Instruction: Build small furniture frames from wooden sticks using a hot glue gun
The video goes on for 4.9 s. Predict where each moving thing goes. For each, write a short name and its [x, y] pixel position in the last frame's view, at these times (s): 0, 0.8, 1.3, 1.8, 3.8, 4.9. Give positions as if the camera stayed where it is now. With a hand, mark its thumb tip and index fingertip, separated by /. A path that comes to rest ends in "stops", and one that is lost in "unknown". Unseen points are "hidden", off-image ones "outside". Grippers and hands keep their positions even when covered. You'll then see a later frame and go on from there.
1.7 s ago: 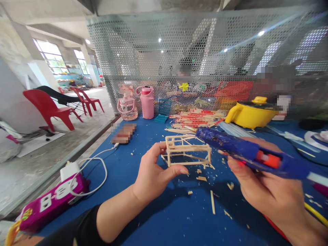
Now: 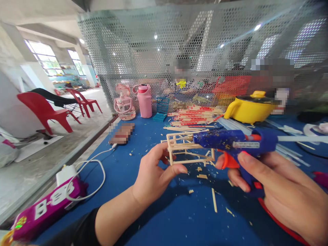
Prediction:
blue hot glue gun: [238, 144] [231, 144] hidden hidden [241, 143] hidden
right hand: [239, 157]/[237, 174] [231, 153]/[222, 162] unknown

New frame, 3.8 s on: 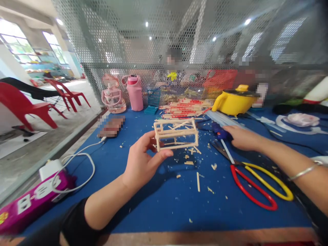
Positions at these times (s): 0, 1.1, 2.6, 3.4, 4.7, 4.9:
wooden stick furniture frame: [176, 135] [176, 137] [171, 139] stops
left hand: [171, 151]/[162, 134] [174, 154]/[164, 135] [176, 156]/[168, 136] [177, 156]/[169, 136] [174, 156]/[168, 137] [174, 155]/[168, 136]
right hand: [235, 133]/[224, 129] [189, 133]/[186, 135] [174, 130]/[172, 131] [171, 127]/[172, 130] [171, 129]/[169, 130] [174, 128]/[170, 129]

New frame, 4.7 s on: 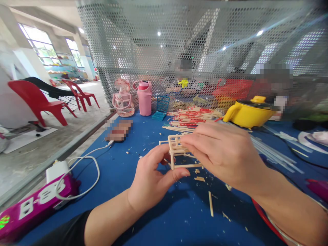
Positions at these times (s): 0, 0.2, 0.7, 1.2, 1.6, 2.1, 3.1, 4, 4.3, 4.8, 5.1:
wooden stick furniture frame: [184, 152] [185, 151] [195, 155] [196, 157] [196, 158] [196, 156] [196, 157] [192, 151] [188, 139] [206, 141] [205, 149]
left hand: [187, 172]/[181, 149] [187, 170]/[181, 148] [190, 176]/[186, 148] [191, 177]/[184, 150] [192, 177]/[186, 150] [190, 175]/[183, 149] [188, 175]/[183, 150] [185, 169]/[176, 147] [190, 166]/[174, 144] [193, 174]/[194, 153] [172, 147]/[172, 138]
right hand: [187, 142]/[183, 141] [191, 142]/[185, 141] [193, 150]/[182, 123] [187, 146]/[180, 120] [186, 146]/[179, 118] [194, 138]/[185, 115] [187, 147]/[182, 120] [288, 78]/[264, 120] [224, 145]/[212, 141] [213, 138]/[207, 143] [204, 151]/[202, 153]

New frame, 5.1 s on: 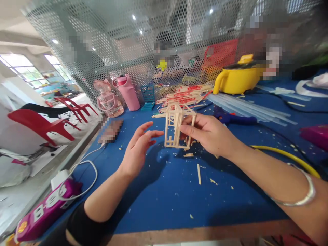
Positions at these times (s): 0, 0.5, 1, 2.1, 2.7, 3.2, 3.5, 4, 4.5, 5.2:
wooden stick furniture frame: [179, 126] [170, 133] [170, 130] stops
left hand: [151, 133]/[153, 124] [167, 161]/[166, 138] [168, 158]/[164, 134] [169, 156]/[165, 133] [170, 157]/[164, 133] [168, 157]/[164, 133] [167, 160]/[164, 132] [171, 153]/[163, 133] [170, 157]/[166, 135] [172, 156]/[166, 136]
right hand: [178, 128]/[179, 131] [175, 145]/[173, 147] [173, 146]/[172, 147] [173, 146]/[171, 147] [173, 146]/[168, 145] [173, 147]/[169, 145] [173, 147]/[168, 145] [173, 146]/[171, 147] [174, 147]/[169, 146] [173, 147]/[172, 148]

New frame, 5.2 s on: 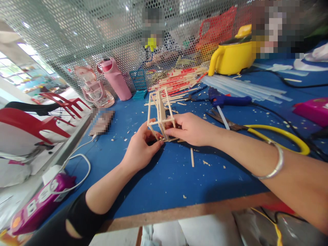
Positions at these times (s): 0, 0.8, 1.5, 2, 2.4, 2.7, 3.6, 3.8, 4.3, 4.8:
left hand: [165, 142]/[158, 122] [164, 139]/[157, 120] [149, 130]/[142, 117] [148, 127]/[147, 128] [139, 129]/[145, 127] [143, 129]/[145, 127] [136, 132]/[145, 129] [143, 133]/[148, 127] [147, 130]/[146, 119] [138, 128]/[145, 125]
right hand: [166, 132]/[165, 133] [159, 135]/[164, 135] [160, 136]/[168, 136] [158, 137]/[169, 138] [180, 131]/[172, 124] [184, 123]/[178, 122] [183, 121]/[178, 123] stops

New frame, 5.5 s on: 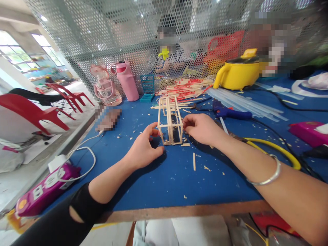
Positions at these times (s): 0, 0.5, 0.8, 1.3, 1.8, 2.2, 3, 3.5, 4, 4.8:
short flat wooden stick: [194, 161] [194, 161] [194, 161] [194, 161] [194, 161] [194, 161] [194, 161] hidden hidden [198, 144]
left hand: [162, 147]/[161, 126] [163, 147]/[163, 126] [163, 145]/[163, 126] [163, 144]/[165, 127] [163, 144]/[165, 127] [163, 144]/[165, 127] [151, 130]/[154, 123] [171, 124]/[171, 117] [174, 113]/[173, 115] [165, 107]/[167, 117]
right hand: [187, 128]/[183, 128] [178, 158]/[169, 155] [178, 154]/[170, 150] [177, 155]/[168, 145] [176, 154]/[167, 142] [176, 154]/[168, 141] [199, 154]/[215, 161] [192, 149]/[195, 149] [188, 144]/[189, 147] [196, 132]/[198, 135]

